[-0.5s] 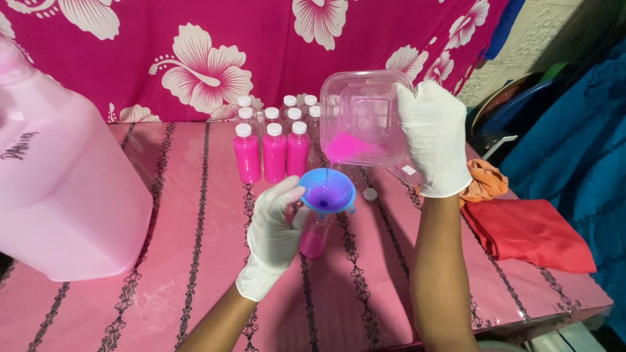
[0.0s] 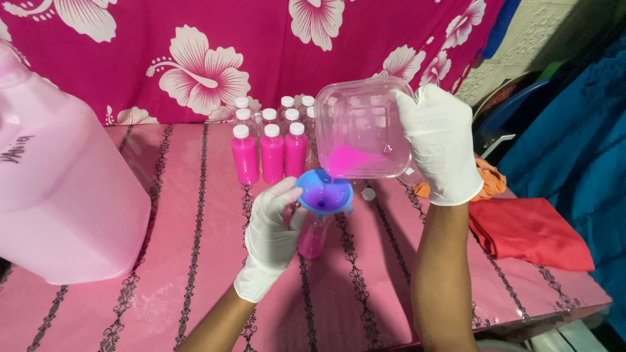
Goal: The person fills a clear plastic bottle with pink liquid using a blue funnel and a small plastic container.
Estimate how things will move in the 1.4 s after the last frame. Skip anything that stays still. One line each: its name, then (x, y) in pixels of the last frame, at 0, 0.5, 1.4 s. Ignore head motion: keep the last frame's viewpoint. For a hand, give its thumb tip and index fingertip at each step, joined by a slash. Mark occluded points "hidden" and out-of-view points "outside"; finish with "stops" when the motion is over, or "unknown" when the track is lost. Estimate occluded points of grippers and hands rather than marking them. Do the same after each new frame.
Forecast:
clear square plastic container: (364, 128) (348, 122) (363, 116)
right hand: (397, 101)/(411, 114) (383, 96)/(393, 109) (393, 91)/(411, 108)

